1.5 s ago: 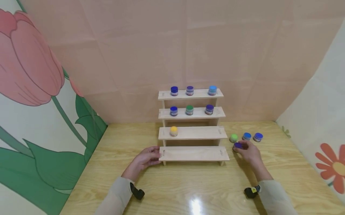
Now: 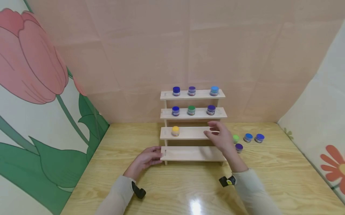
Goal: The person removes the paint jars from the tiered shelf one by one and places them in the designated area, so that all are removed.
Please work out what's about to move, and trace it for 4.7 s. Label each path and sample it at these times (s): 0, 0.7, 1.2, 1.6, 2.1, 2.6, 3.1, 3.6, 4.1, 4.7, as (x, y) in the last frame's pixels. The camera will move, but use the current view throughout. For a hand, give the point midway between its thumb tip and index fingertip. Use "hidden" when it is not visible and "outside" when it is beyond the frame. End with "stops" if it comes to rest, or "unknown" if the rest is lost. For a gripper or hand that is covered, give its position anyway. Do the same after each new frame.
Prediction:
yellow-lidded paint jar: (175, 131) (175, 131) (175, 131) (175, 130) (174, 130) (187, 129) (204, 128) (222, 129) (237, 132) (247, 138)
right hand: (213, 128) (194, 129) (185, 129) (181, 129) (180, 130) (192, 128) (209, 127) (226, 128) (242, 130) (252, 136)

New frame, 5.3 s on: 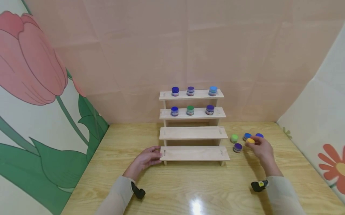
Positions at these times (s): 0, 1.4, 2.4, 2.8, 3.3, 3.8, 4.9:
purple-lidded paint jar: (210, 110) (210, 110) (210, 110) (210, 110) (210, 109) (218, 110) (252, 129)
right hand: (255, 141) (248, 123) (222, 110) (218, 109) (216, 108) (223, 109) (256, 126)

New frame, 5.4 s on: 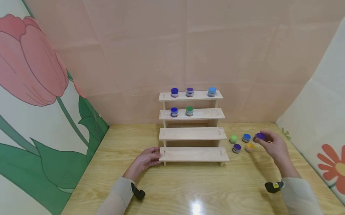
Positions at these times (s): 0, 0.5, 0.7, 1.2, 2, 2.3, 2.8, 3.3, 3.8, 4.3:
purple-lidded paint jar: (259, 137) (264, 143) (265, 145) (263, 146) stops
right hand: (264, 135) (269, 140) (271, 143) (269, 144) (268, 137) (257, 125) (231, 113) (211, 111) (204, 109) (199, 110)

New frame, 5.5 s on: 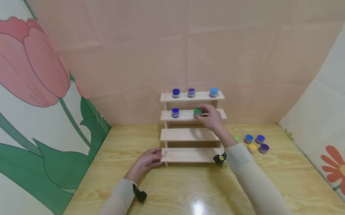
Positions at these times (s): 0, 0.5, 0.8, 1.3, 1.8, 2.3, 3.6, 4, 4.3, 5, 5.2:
dark green-lidded paint jar: (197, 113) (213, 120) (224, 125) (235, 136) (241, 147) (243, 153) (243, 157) stops
right hand: (203, 112) (218, 119) (229, 123) (241, 134) (247, 145) (248, 152) (244, 136) (227, 126) (216, 121) (198, 115) (193, 113)

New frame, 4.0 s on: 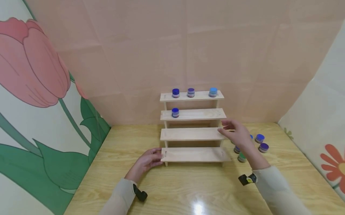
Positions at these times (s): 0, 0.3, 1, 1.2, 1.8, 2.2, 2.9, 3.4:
dark blue-lidded paint jar: (175, 112) (175, 112) (175, 112) (175, 112) (175, 112) (175, 112) (179, 111) (190, 113)
right hand: (227, 125) (216, 121) (197, 114) (193, 113) (183, 111) (181, 110) (183, 110) (195, 113)

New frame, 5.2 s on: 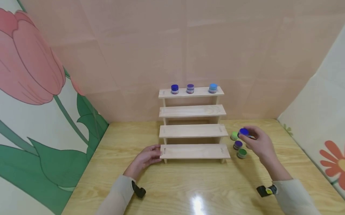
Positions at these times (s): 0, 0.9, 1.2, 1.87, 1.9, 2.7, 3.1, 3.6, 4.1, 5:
dark blue-lidded paint jar: (243, 133) (257, 144) (259, 147) (258, 153) (257, 153) (255, 154) (255, 154) (255, 154) (255, 154) hidden
right hand: (249, 131) (262, 142) (265, 145) (264, 149) (264, 149) (263, 146) (257, 126) (244, 105) (233, 95) (223, 85)

